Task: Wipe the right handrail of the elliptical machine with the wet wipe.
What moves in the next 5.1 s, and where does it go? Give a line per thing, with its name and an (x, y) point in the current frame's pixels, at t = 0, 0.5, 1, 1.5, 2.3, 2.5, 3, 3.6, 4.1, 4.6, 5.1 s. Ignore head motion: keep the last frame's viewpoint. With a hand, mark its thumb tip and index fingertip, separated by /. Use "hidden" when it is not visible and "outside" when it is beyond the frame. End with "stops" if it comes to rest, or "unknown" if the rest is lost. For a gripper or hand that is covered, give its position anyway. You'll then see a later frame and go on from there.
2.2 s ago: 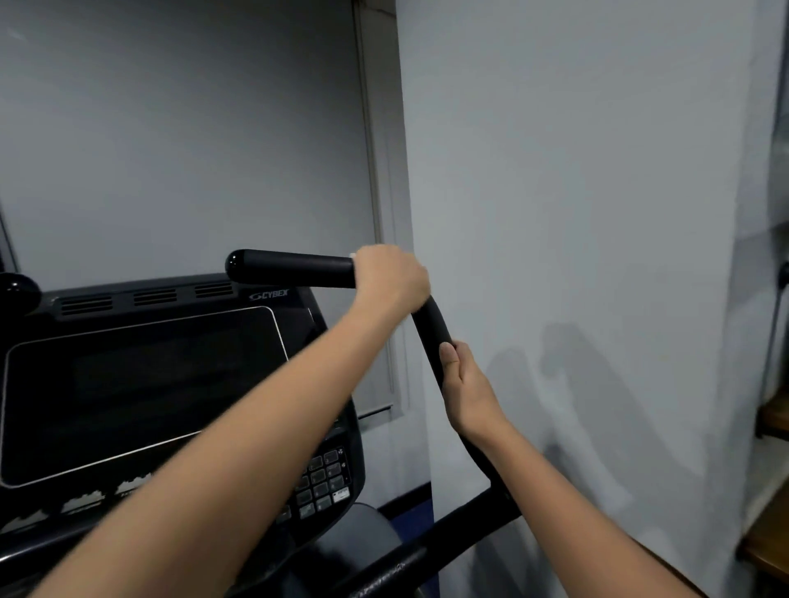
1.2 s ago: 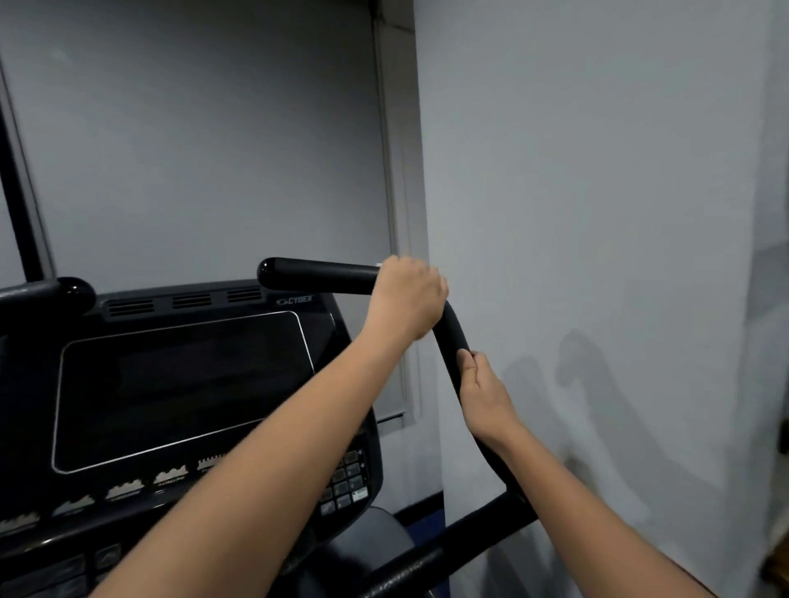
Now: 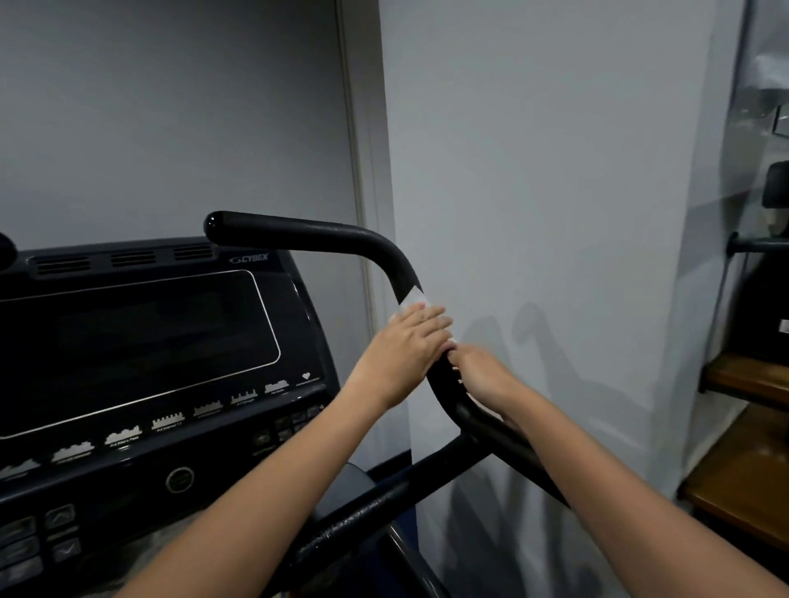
white wet wipe: (415, 302) (431, 383) (397, 438) (355, 506) (390, 500) (375, 516) (406, 490) (393, 490) (383, 497) (372, 504) (362, 511)
left hand: (446, 339)/(442, 338) (459, 406)/(466, 374) (438, 472)/(445, 434) (349, 498)/(343, 512) (388, 495)/(389, 511) (368, 498)/(362, 542) (386, 506)/(376, 515) (392, 506)/(375, 519) (391, 474)/(377, 488) (420, 463)/(416, 465) (353, 499)/(329, 527)
right hand: (453, 354)/(434, 364) (487, 413)/(489, 425) (464, 424)/(443, 398) (433, 449)/(430, 449) (422, 451)/(434, 468) (418, 459)/(424, 469) (425, 457)/(433, 468) (424, 458)/(430, 470) (430, 451)/(415, 457) (454, 406)/(464, 399) (456, 409)/(471, 402)

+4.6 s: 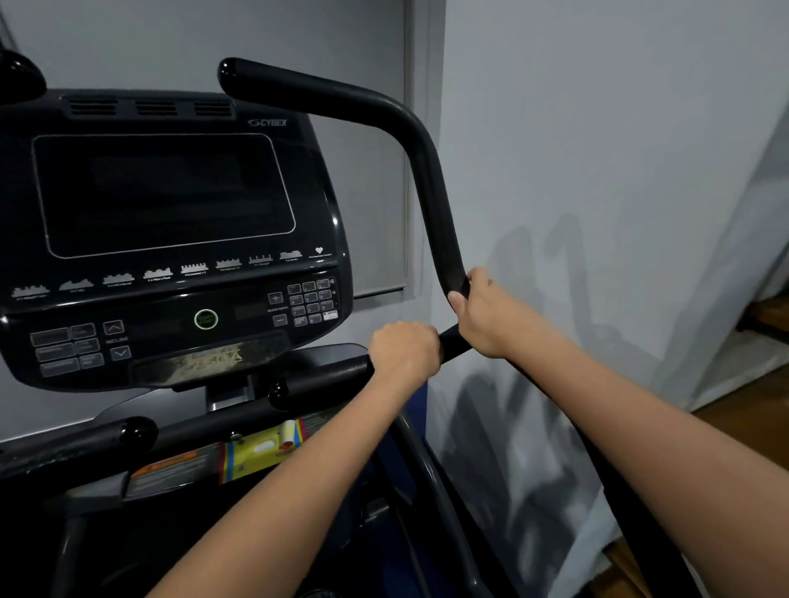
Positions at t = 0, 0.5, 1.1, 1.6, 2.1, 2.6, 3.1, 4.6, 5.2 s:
white wet wipe: (365, 364) (355, 367) (366, 368) (377, 355) (341, 396) (358, 364) (416, 348) (367, 362) (405, 358)
left hand: (416, 342)/(414, 345) (348, 356)/(325, 375) (362, 378)/(337, 371) (433, 346)/(423, 356) (349, 353)/(338, 380) (350, 373)/(332, 385) (409, 368)/(396, 366) (361, 365)/(340, 385) (396, 372)/(383, 363)

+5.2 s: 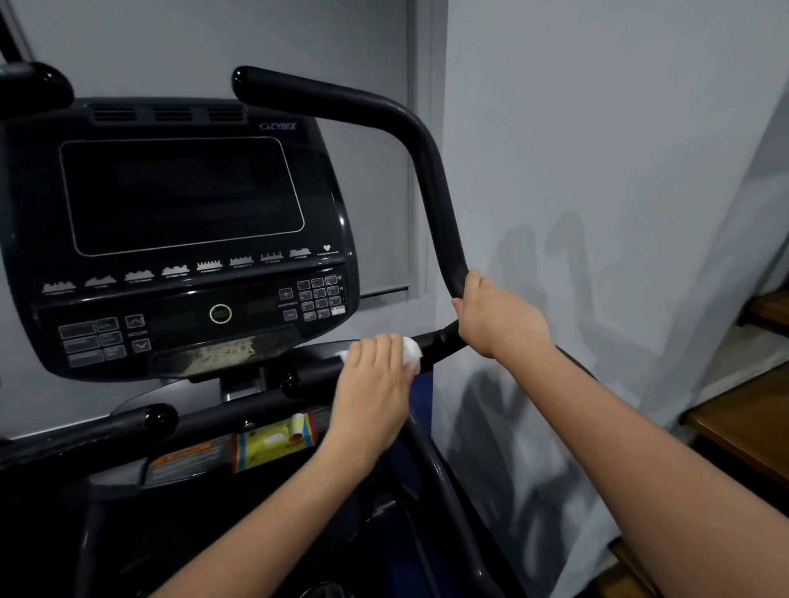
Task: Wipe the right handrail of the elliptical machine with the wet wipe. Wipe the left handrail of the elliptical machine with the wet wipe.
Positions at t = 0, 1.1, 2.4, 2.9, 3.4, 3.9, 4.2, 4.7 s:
white wet wipe: (409, 350) (357, 385) (278, 375) (378, 358) (236, 370) (48, 347) (76, 392) (68, 424)
left hand: (400, 364)/(388, 355) (362, 345)/(358, 378) (344, 348)/(342, 358) (376, 375)/(353, 365) (213, 339)/(252, 368) (24, 317)/(25, 387) (59, 390)/(106, 406) (43, 440)/(19, 463)
right hand: (459, 292)/(478, 285) (459, 292)/(478, 284) (459, 292)/(479, 286) (460, 293)/(481, 285) (315, 331)/(318, 344) (179, 367)/(196, 386) (156, 384)/(167, 404) (144, 382)/(159, 407)

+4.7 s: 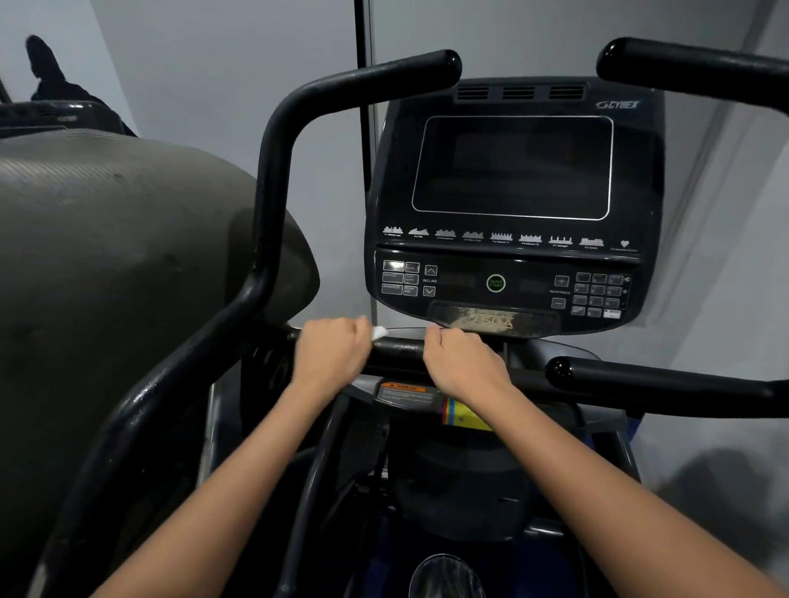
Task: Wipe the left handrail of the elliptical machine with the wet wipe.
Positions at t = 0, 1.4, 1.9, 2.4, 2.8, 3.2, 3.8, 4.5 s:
white wet wipe: (377, 333) (397, 356) (415, 353) (423, 342) (415, 342) (407, 342) (378, 348) (310, 87)
left hand: (360, 338)/(350, 348) (385, 353)/(390, 343) (401, 355)/(405, 351) (412, 334)/(409, 353) (369, 322)/(354, 330) (386, 334)/(379, 356) (369, 345)/(370, 341) (282, 59)/(302, 117)
right hand: (439, 322)/(435, 346) (441, 311)/(423, 332) (438, 303)/(422, 337) (436, 304)/(429, 335) (436, 305)/(436, 333) (434, 304)/(432, 333) (421, 299)/(416, 343) (380, 117)/(374, 173)

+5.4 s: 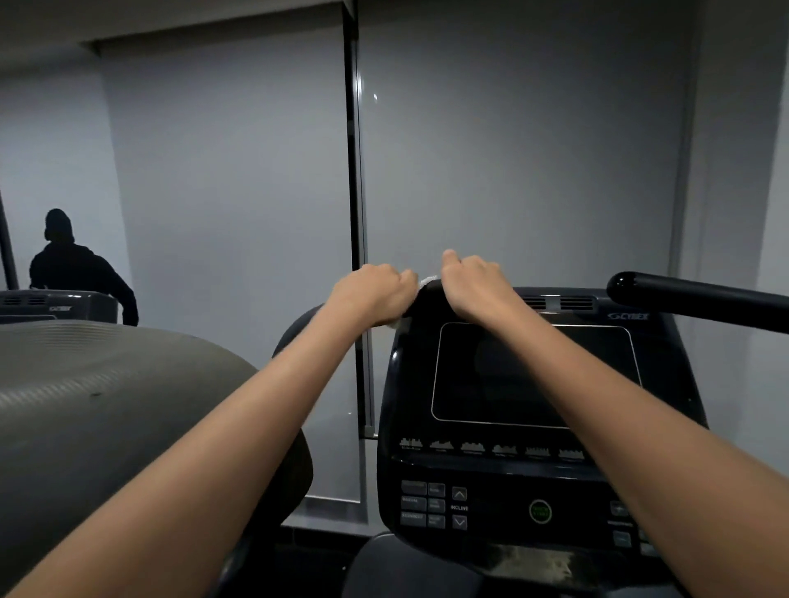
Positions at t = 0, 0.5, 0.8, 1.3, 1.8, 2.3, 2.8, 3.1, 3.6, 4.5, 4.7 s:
white wet wipe: (427, 282) (372, 314) (437, 277) (405, 296) (373, 313) (343, 330) (329, 316) (281, 378) (273, 428) (258, 494) (276, 413)
left hand: (408, 268)/(393, 291) (370, 304)/(361, 329) (425, 275)/(410, 299) (417, 279)/(406, 300) (399, 279)/(393, 298) (339, 307)/(341, 328) (330, 329)/(316, 315) (295, 392)/(274, 402) (295, 437)/(266, 442) (290, 497)/(275, 507) (298, 423)/(270, 420)
right hand: (469, 264)/(461, 270) (457, 253)/(452, 291) (454, 247)/(451, 282) (451, 254)/(446, 273) (448, 260)/(442, 279) (446, 266)/(441, 286) (362, 270)/(374, 288) (324, 294)/(339, 316) (318, 307)/(327, 308) (321, 303)/(330, 309) (315, 305)/(324, 311)

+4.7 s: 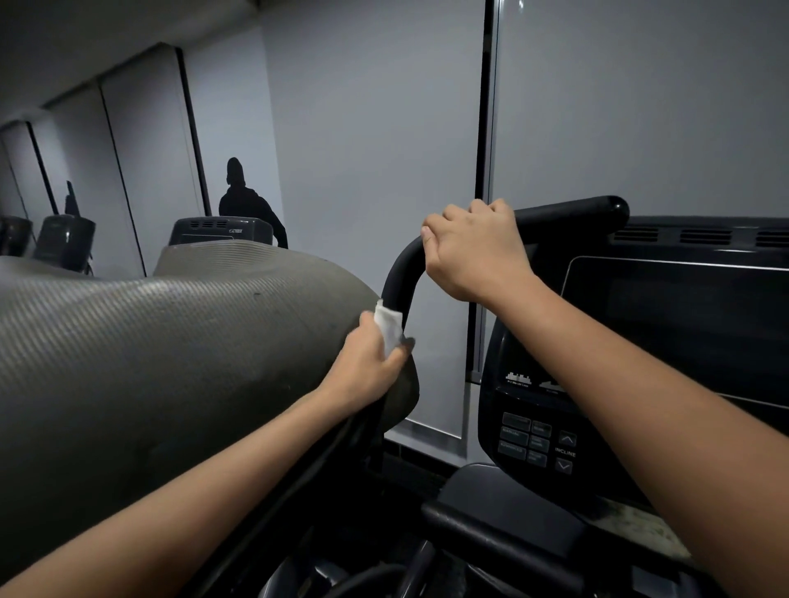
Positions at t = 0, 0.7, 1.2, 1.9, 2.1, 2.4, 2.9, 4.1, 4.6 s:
white wet wipe: (388, 327) (366, 388) (393, 304) (410, 255) (387, 320) (407, 258) hidden (407, 278) hidden
left hand: (407, 339)/(383, 333) (403, 419)/(392, 429) (413, 314)/(392, 319) (441, 267)/(424, 278) (429, 333)/(410, 351) (435, 277)/(418, 279) (559, 241)/(536, 205) (398, 246)/(427, 282) (502, 196)/(489, 224)
right hand: (431, 225)/(440, 234) (432, 225)/(438, 234) (431, 226)/(438, 234) (503, 185)/(523, 220) (499, 188)/(516, 221) (504, 181)/(520, 223) (538, 159)/(550, 197) (526, 176)/(544, 225) (524, 167)/(542, 223)

